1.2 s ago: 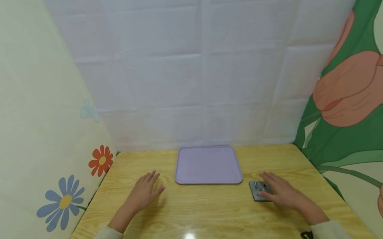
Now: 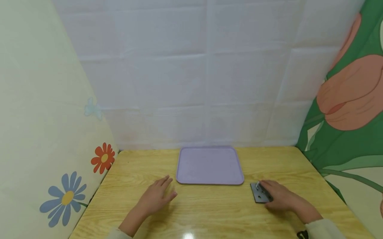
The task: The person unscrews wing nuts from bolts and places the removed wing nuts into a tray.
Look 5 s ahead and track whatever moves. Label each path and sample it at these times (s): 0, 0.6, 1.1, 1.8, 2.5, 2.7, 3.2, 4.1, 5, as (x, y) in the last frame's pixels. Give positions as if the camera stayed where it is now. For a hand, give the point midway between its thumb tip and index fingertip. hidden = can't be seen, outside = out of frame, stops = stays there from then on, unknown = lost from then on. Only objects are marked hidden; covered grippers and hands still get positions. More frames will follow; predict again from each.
gray square plate with holes and a bolt: (262, 193) (261, 193) (257, 194) (247, 197) (238, 199) (236, 200) (228, 202) (220, 203) (216, 203)
silver wing nut: (258, 186) (258, 185) (255, 186) (244, 188) (235, 190) (233, 191) (225, 192) (218, 193) (213, 193)
left hand: (174, 187) (180, 190) (184, 191) (188, 195) (194, 198) (195, 198) (200, 199) (207, 199) (210, 197)
right hand: (265, 196) (267, 196) (262, 198) (251, 199) (241, 200) (240, 201) (232, 203) (224, 203) (218, 204)

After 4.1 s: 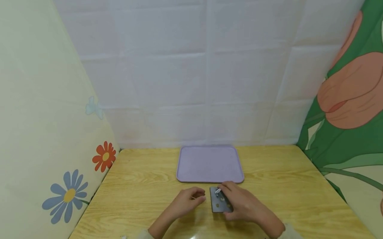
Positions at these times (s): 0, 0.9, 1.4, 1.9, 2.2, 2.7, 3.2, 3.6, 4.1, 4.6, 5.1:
gray square plate with holes and a bolt: (220, 201) (216, 201) stops
right hand: (223, 201) (218, 202) (217, 201) (216, 202) (216, 201) (214, 199) stops

